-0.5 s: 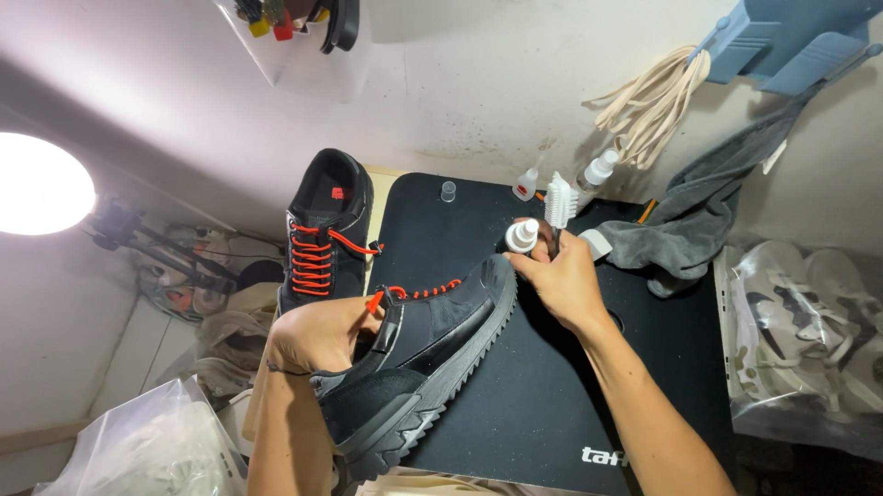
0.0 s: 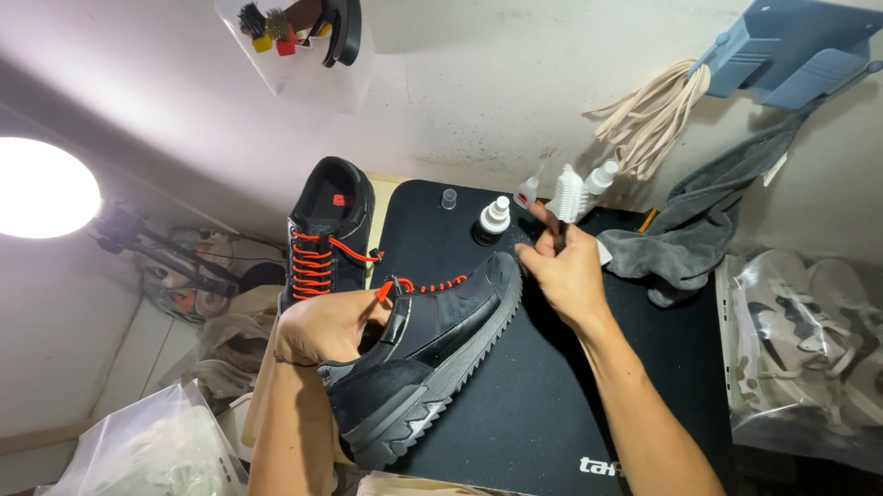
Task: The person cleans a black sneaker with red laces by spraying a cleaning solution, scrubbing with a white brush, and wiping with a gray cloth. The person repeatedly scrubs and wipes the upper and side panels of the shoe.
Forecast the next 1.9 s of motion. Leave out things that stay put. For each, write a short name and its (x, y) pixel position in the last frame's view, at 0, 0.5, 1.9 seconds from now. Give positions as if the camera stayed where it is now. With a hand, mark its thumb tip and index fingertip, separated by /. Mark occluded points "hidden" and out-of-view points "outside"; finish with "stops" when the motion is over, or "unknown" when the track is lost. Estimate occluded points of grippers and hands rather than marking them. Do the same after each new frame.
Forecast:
black sneaker with red laces: (425, 353) (529, 321) (552, 293)
white scrubbing brush: (567, 204) (694, 249) (517, 378)
left hand: (395, 396)/(401, 354) (499, 363)/(513, 319) (502, 318)/(513, 322)
right hand: (519, 250)/(529, 213) (650, 276)/(667, 257) (574, 361)/(562, 354)

